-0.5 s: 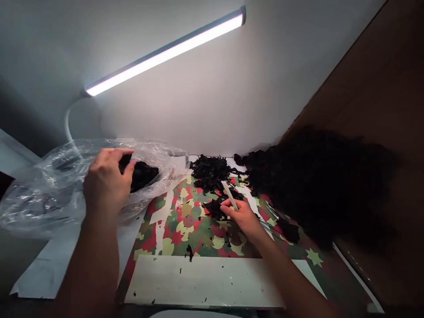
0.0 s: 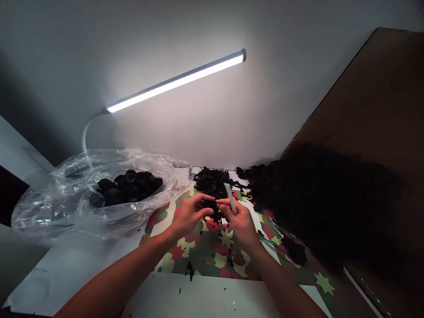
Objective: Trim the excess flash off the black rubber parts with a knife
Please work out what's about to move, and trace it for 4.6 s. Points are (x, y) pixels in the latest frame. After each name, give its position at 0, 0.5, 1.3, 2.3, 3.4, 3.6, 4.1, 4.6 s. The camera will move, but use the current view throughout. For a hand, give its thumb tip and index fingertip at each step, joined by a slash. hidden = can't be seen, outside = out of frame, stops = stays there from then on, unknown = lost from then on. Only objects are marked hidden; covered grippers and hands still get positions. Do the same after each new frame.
white-handled knife: (231, 199) (242, 225) (233, 213) (222, 226) (252, 222) (239, 225) (229, 238) (245, 215)
round black rubber part: (211, 208) (207, 208) (210, 213) (209, 210) (208, 210) (209, 210) (209, 208) (202, 211)
left hand: (215, 210)/(215, 199) (208, 211)/(200, 201) (210, 212)/(207, 205) (207, 203)/(204, 214) (209, 205)/(204, 214) (208, 205)/(207, 212) (212, 212)/(210, 216) (210, 208)/(209, 215)
right hand: (222, 202)/(218, 204) (218, 211)/(217, 214) (233, 202)/(229, 207) (213, 215)/(214, 203) (230, 200)/(229, 205) (220, 209)/(219, 217) (219, 211)/(214, 209) (231, 206)/(223, 204)

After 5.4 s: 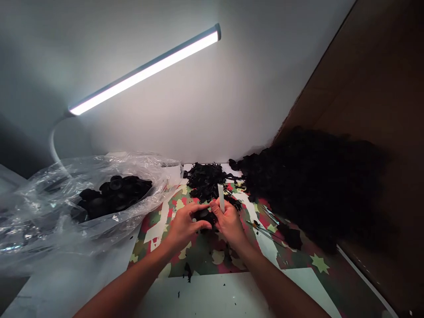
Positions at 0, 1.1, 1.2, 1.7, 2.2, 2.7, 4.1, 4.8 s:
white-handled knife: (221, 198) (208, 210) (202, 216) (197, 216) (180, 255) (220, 213) (209, 221) (228, 204)
round black rubber part: (204, 216) (201, 214) (200, 212) (195, 217) (184, 203) (196, 213) (199, 213) (203, 205)
left hand: (213, 224)/(211, 207) (208, 219)/(209, 206) (207, 222)/(209, 202) (198, 204)/(202, 207) (177, 187)/(189, 197) (191, 206)/(201, 208) (206, 217)/(203, 212) (207, 214)/(202, 199)
right hand: (211, 200)/(215, 212) (212, 212)/(210, 221) (211, 213)/(209, 222) (202, 215)/(199, 222) (194, 230)/(193, 241) (203, 212)/(203, 220) (220, 207)/(214, 211) (210, 207)/(211, 218)

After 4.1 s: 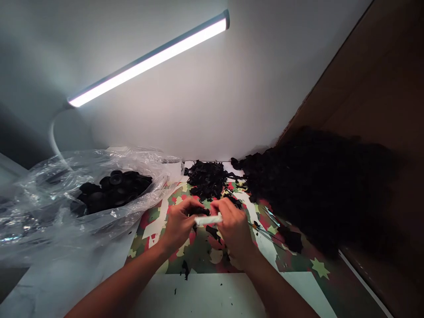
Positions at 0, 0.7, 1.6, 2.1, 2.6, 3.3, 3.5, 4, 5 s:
white-handled knife: (209, 220) (228, 204) (209, 211) (206, 220) (194, 242) (212, 216) (224, 204) (226, 205) (242, 220)
round black rubber part: (198, 212) (203, 204) (201, 212) (199, 212) (200, 215) (197, 208) (200, 210) (199, 214) (193, 214)
left hand: (206, 216)/(203, 211) (206, 213)/(202, 198) (203, 218)/(205, 200) (201, 215)/(210, 212) (201, 208)/(203, 212) (201, 211)/(201, 199) (202, 216)/(203, 201) (203, 221)/(201, 208) (200, 216)/(195, 211)
right hand: (220, 206)/(214, 210) (210, 206)/(211, 217) (208, 209)/(206, 215) (208, 212)/(208, 224) (203, 216)/(205, 231) (208, 211)/(204, 218) (209, 204)/(208, 218) (205, 209)/(207, 225) (209, 213)/(211, 214)

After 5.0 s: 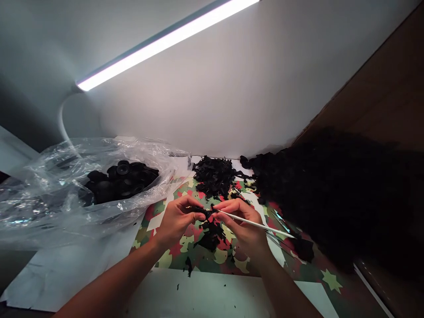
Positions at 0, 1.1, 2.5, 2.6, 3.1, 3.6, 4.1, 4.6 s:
white-handled knife: (255, 224) (246, 241) (245, 240) (243, 234) (246, 234) (244, 236) (247, 229) (249, 237)
left hand: (207, 215)/(203, 209) (207, 215)/(203, 212) (210, 219)/(205, 214) (210, 219)/(205, 214) (212, 221)/(200, 213) (212, 222)/(199, 214) (210, 223)/(199, 211) (208, 218)/(205, 207)
right hand: (219, 213)/(220, 214) (216, 214)/(213, 224) (216, 217)/(209, 217) (218, 213)/(211, 213) (213, 219)/(213, 227) (212, 220)/(209, 225) (218, 210)/(216, 215) (224, 205)/(214, 209)

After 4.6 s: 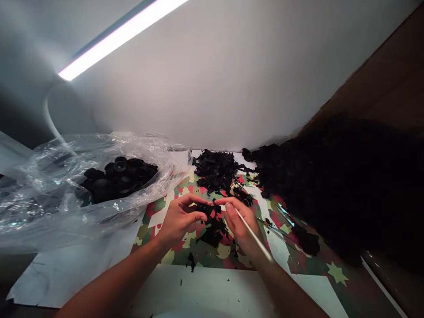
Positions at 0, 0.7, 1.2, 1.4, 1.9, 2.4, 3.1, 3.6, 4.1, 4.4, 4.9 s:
white-handled knife: (253, 234) (256, 230) (226, 233) (233, 232) (238, 235) (243, 239) (249, 234) (253, 216) (273, 200) (252, 202) (237, 180)
round black rubber part: (204, 210) (208, 213) (204, 204) (208, 208) (207, 210) (207, 211) (210, 211) (113, 175) hidden hidden hidden
small heap of black rubber trimmings: (213, 234) (213, 234) (213, 234) (213, 234) (213, 234) (213, 234) (213, 234) (213, 234) (216, 232) (227, 193) (227, 172)
left hand: (210, 215)/(207, 204) (210, 216)/(206, 204) (207, 206)/(206, 196) (213, 218)/(211, 198) (215, 221)/(212, 200) (211, 216)/(208, 201) (214, 219)/(210, 204) (125, 170)/(131, 156) (210, 246)/(231, 241) (216, 206)/(230, 202) (224, 178)/(228, 170)
right hand: (226, 202)/(216, 205) (217, 208)/(215, 224) (213, 211)/(207, 212) (213, 210)/(209, 219) (214, 212)/(211, 223) (215, 213)/(209, 218) (218, 210)/(218, 224) (235, 192)/(234, 207) (260, 184)/(254, 190) (241, 200)/(241, 190) (237, 171)/(233, 165)

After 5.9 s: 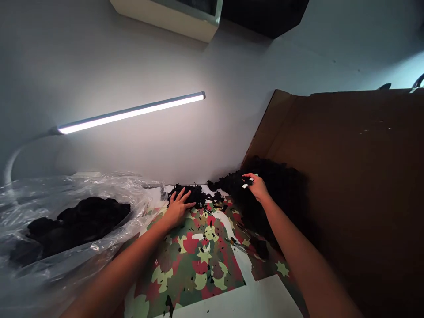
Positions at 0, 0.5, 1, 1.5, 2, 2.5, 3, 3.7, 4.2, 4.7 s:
white-handled knife: (247, 184) (234, 195) (223, 226) (201, 244) (212, 228) (216, 238) (217, 236) (205, 264) (204, 254) (216, 241)
handful of untrimmed black rubber parts: (237, 185) (222, 198) (197, 234) (184, 241) (191, 227) (197, 217) stops
round black rubber part: hidden hidden hidden (182, 278) (182, 257) (177, 234) (170, 240) (171, 244) (174, 250) (175, 239)
left hand: (189, 209)/(197, 204) (216, 216)/(211, 194) (174, 245)/(184, 227) (157, 247)/(176, 234) (181, 264)/(185, 252) (172, 237)/(169, 228) (175, 243)/(171, 225) (176, 248)/(168, 220) (178, 252)/(169, 220) (176, 242)/(179, 229)
right hand: (241, 180)/(242, 178) (227, 190)/(228, 187) (214, 219)/(215, 205) (198, 238)/(190, 228) (203, 223)/(199, 214) (195, 225)/(192, 220) (210, 224)/(192, 235) (184, 247)/(177, 246) (189, 235)/(182, 239) (191, 235)/(191, 243)

